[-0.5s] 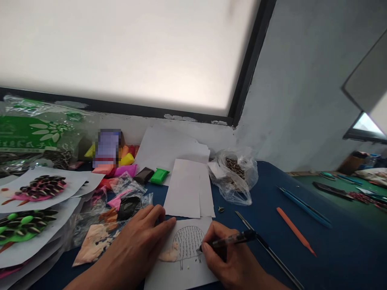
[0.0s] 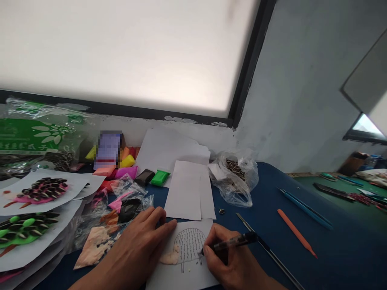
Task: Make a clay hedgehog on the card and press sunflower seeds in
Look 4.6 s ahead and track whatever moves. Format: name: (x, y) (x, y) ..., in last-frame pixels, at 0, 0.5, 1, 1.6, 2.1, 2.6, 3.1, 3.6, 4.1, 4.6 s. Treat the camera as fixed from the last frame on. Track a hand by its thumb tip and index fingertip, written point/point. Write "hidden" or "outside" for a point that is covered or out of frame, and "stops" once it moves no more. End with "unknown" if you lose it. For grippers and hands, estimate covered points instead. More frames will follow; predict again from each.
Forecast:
black pen: (230, 242) (230, 244) (232, 239) (230, 239) (231, 241) (234, 240) (231, 241) (237, 236) (237, 245) (236, 245)
white card with hedgehog drawing: (186, 256) (186, 254) (186, 254) (186, 254) (186, 255) (186, 255) (186, 254) (188, 252) stops
right hand: (200, 249)/(208, 253) (200, 253)/(209, 253) (203, 246)/(211, 250) (202, 246)/(212, 250) (204, 247)/(211, 250) (205, 247)/(214, 251) (204, 248)/(211, 252) (207, 245)/(215, 248) stops

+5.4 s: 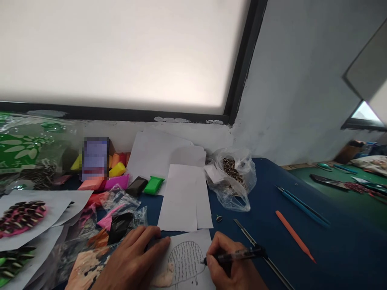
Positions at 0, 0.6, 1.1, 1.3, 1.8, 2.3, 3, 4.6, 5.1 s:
left hand: (152, 252)/(171, 241) (164, 259)/(177, 238) outside/(189, 245) outside/(189, 246) outside/(187, 248) outside/(189, 249) outside/(188, 248) outside/(189, 248) unknown
right hand: (203, 255)/(210, 262) (204, 259)/(211, 266) (205, 260)/(211, 268) (203, 262)/(209, 267) (204, 261)/(208, 266) (204, 263)/(208, 268) (204, 264)/(210, 269) (207, 259)/(211, 265) (207, 259)/(211, 265)

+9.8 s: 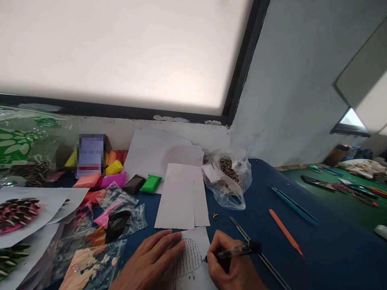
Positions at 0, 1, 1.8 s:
black pen: (233, 252) (234, 243) (234, 235)
white card with hedgehog drawing: (187, 262) (187, 262) (181, 272)
left hand: (180, 289)/(189, 245) outside/(186, 236) (146, 249)/(160, 238)
right hand: (209, 253)/(213, 260) (208, 244)/(219, 256) (210, 232)/(216, 254)

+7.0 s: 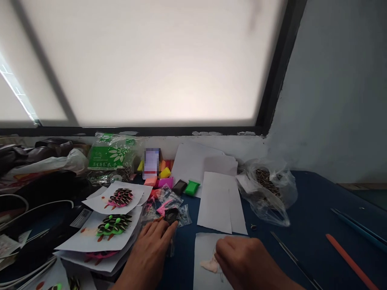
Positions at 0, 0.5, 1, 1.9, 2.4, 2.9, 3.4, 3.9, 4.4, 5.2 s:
small clear bag of orange-brown clay: (159, 225) (159, 225) hidden hidden (183, 223) (182, 227) (196, 232) (178, 229) (179, 235) (180, 246)
clear bag of black clay: (172, 215) (172, 215) (172, 215) (172, 215) (172, 215) (172, 215) (172, 215) (178, 205) (179, 211) (182, 215)
left hand: (156, 245)/(178, 225) (180, 254)/(197, 241) (170, 233)/(177, 212) (154, 224)/(165, 217) (191, 212)/(188, 217) (190, 215)/(187, 213) (199, 223)/(199, 218) (176, 213)/(181, 205) (176, 216)/(184, 203) (173, 215)/(184, 211)
right hand: (221, 248)/(224, 266) (236, 237)/(225, 241) (226, 240)/(220, 245) (224, 237)/(219, 240) stops

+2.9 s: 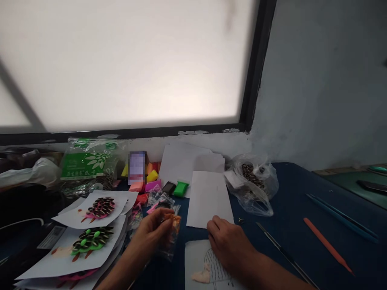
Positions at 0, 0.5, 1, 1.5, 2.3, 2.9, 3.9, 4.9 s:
small clear bag of orange-brown clay: (170, 230) (186, 232) (167, 232) (168, 238) (170, 250) (181, 232) (181, 220) (185, 220)
clear bag of black clay: (163, 205) (163, 205) (165, 207) (168, 213) (170, 217) (153, 201) stops
left hand: (177, 217)/(176, 214) (188, 223)/(189, 217) (165, 216)/(170, 206) (165, 218)/(173, 204) (161, 218)/(172, 212) (183, 220)/(177, 228) (188, 216)/(185, 227) (178, 202)/(184, 206)
right hand: (214, 234)/(209, 238) (214, 234)/(210, 238) (214, 234)/(209, 238) (213, 234)/(209, 238) (214, 233)/(210, 239) (207, 222)/(208, 232) (181, 215)/(190, 223) (190, 207)/(196, 209)

